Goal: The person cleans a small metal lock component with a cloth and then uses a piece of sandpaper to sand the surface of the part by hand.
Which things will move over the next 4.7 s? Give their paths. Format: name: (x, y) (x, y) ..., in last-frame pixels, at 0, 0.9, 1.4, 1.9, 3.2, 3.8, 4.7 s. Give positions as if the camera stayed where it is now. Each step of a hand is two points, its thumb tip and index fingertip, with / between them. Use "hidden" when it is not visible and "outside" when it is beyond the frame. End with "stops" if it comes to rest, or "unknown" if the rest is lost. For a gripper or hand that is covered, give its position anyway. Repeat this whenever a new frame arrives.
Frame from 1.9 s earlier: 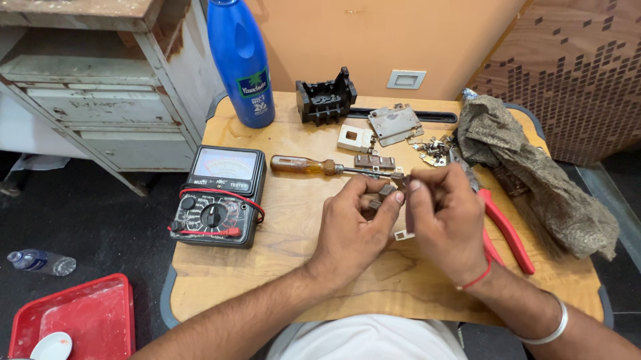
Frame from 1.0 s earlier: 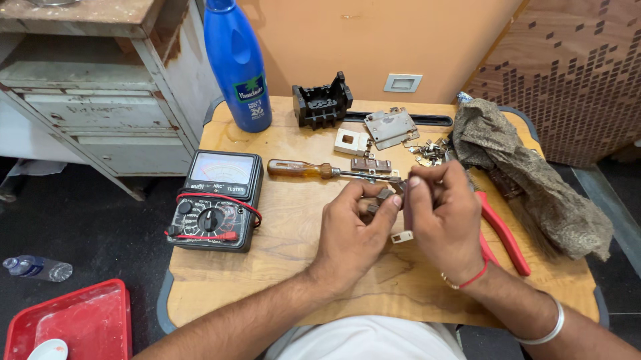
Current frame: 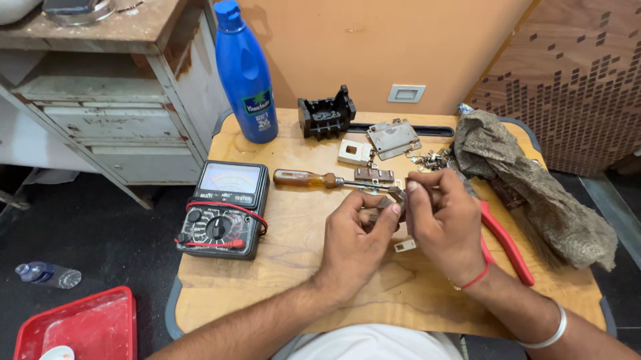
small E-shaped metal component: (382, 207) (379, 203) (379, 201) (398, 205) (396, 188) stops
reddish piece of sandpaper: (409, 212) (403, 215) (400, 209) (442, 199) (405, 206) (425, 213) (428, 220)
left hand: (394, 209)/(388, 206) (392, 205)/(389, 206) (390, 202)/(387, 198) (380, 200)/(397, 196) (392, 208)/(397, 181) (394, 216)/(407, 193) (391, 213)/(399, 185)
right hand: (409, 192)/(410, 188) (409, 190)/(412, 185) (405, 194)/(407, 190) (447, 175)/(437, 168) (409, 206)/(416, 204) (402, 208)/(408, 202) (401, 212)/(410, 211)

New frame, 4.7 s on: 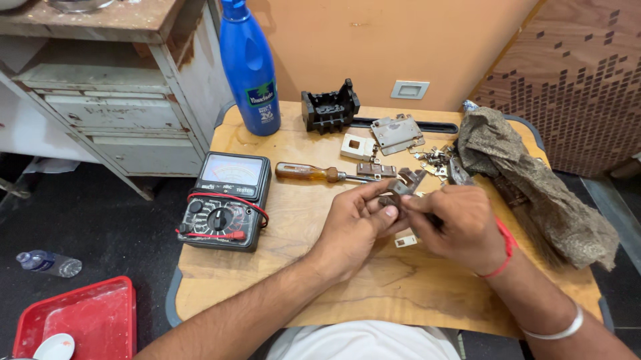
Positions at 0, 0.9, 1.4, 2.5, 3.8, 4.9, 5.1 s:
small E-shaped metal component: (401, 189) (403, 194) (404, 192) (400, 189) (403, 193) (409, 194) (416, 192)
reddish piece of sandpaper: (431, 218) (441, 214) (436, 219) (432, 218) (432, 228) (437, 203) (464, 196)
left hand: (394, 210)/(402, 182) (397, 213)/(407, 191) (395, 211)/(402, 187) (392, 210)/(399, 183) (394, 209)/(401, 184) (401, 211)/(410, 187) (406, 210)/(417, 183)
right hand: (404, 209)/(413, 208) (409, 204)/(419, 202) (405, 207)/(419, 206) (407, 211)/(420, 210) (409, 209)/(421, 211) (437, 181)/(444, 182) (469, 167)/(473, 167)

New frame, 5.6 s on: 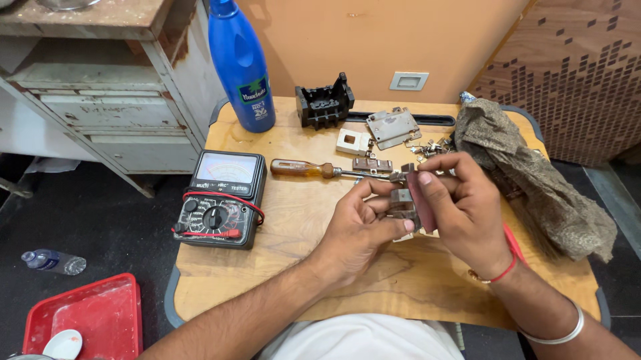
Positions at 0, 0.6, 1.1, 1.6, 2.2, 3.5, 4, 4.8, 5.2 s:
small E-shaped metal component: (403, 198) (388, 208) (393, 209) (391, 215) (392, 221) (393, 220) (370, 198) (382, 207) (387, 211)
reddish piece of sandpaper: (421, 201) (424, 201) (411, 199) (407, 204) (404, 201) (406, 200) (406, 199) (397, 204) (401, 198)
left hand: (404, 224)/(400, 194) (378, 182)/(409, 179) (392, 181)/(400, 204) (388, 188)/(396, 211) (387, 194)/(397, 211) (389, 195)/(400, 211) (363, 173)/(389, 183) (378, 183)/(400, 191) (384, 182)/(398, 200)
right hand: (426, 177)/(425, 170) (433, 176)/(429, 168) (413, 187)/(424, 185) (406, 184)/(416, 184) (404, 180)/(416, 182) (410, 177)/(423, 180) (415, 179)/(421, 180) (400, 187)/(412, 186) (403, 188)/(417, 186)

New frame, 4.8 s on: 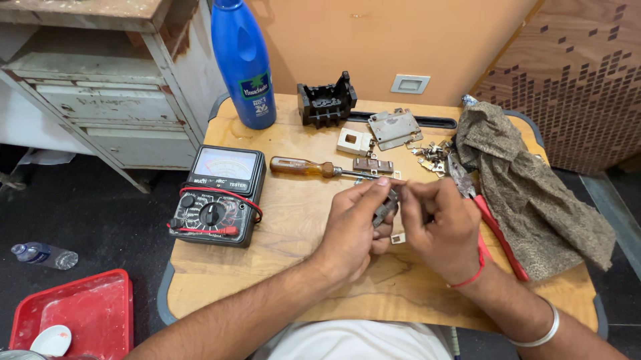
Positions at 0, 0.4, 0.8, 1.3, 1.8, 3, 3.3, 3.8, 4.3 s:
reddish piece of sandpaper: (400, 203) (404, 196) (399, 200) (424, 207) (420, 203) (419, 203) (418, 208) (414, 208) (440, 192)
left hand: (382, 180)/(403, 190) (388, 180)/(402, 199) (382, 183)/(400, 196) (377, 185)/(395, 193) (376, 185)/(388, 199) (372, 184)/(386, 197) (372, 185)/(388, 196) (368, 183)/(390, 191) (368, 182)/(397, 186)
right hand: (404, 186)/(416, 184) (407, 186)/(421, 185) (405, 187)/(419, 186) (403, 187)/(416, 187) (401, 188)/(411, 191) (399, 191)/(410, 191) (400, 193)/(410, 194) (397, 194)/(409, 197) (446, 163)/(452, 169)

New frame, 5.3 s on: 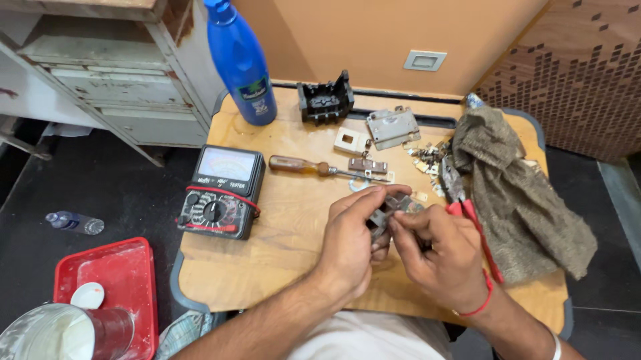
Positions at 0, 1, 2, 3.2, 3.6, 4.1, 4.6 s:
small E-shaped metal component: (386, 214) (379, 229) (382, 229) (376, 214) (380, 215) (380, 216) (376, 197)
reddish piece of sandpaper: (419, 238) (425, 240) (428, 237) (420, 238) (386, 236) (393, 235) (400, 241)
left hand: (376, 189)/(406, 193) (377, 203)/(406, 203) (379, 203)/(408, 202) (360, 188)/(390, 183) (364, 188)/(391, 182) (368, 190)/(394, 183) (351, 180)/(372, 165)
right hand: (394, 216)/(407, 215) (391, 223)/(400, 219) (395, 220)/(407, 219) (428, 220)/(424, 204) (394, 237)/(399, 224) (402, 236)/(404, 225) (408, 227)/(414, 218)

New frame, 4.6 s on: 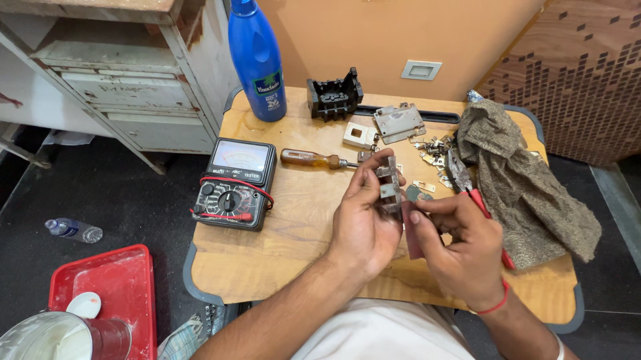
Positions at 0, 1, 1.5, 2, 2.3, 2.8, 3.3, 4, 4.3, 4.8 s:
small E-shaped metal component: (389, 187) (397, 187) (400, 191) (399, 194) (400, 191) (400, 195) (397, 188) (397, 198) stops
reddish piece of sandpaper: (412, 230) (402, 217) (418, 200) (405, 202) (405, 201) (405, 200) (397, 212) (401, 205) (396, 211) (403, 200)
left hand: (365, 170)/(385, 156) (375, 169)/(396, 159) (381, 172)/(400, 160) (387, 177)/(403, 164) (385, 175)/(402, 164) (390, 178)/(407, 170) (386, 170)/(404, 162) (387, 175)/(406, 168) stops
right hand: (419, 217)/(425, 208) (408, 200)/(421, 199) (426, 187)/(440, 185) (409, 185)/(425, 186) (407, 187)/(424, 187) (409, 181)/(423, 183) (403, 182)/(417, 185) (406, 180)/(420, 181) (401, 188)/(415, 187) (406, 180)/(423, 178)

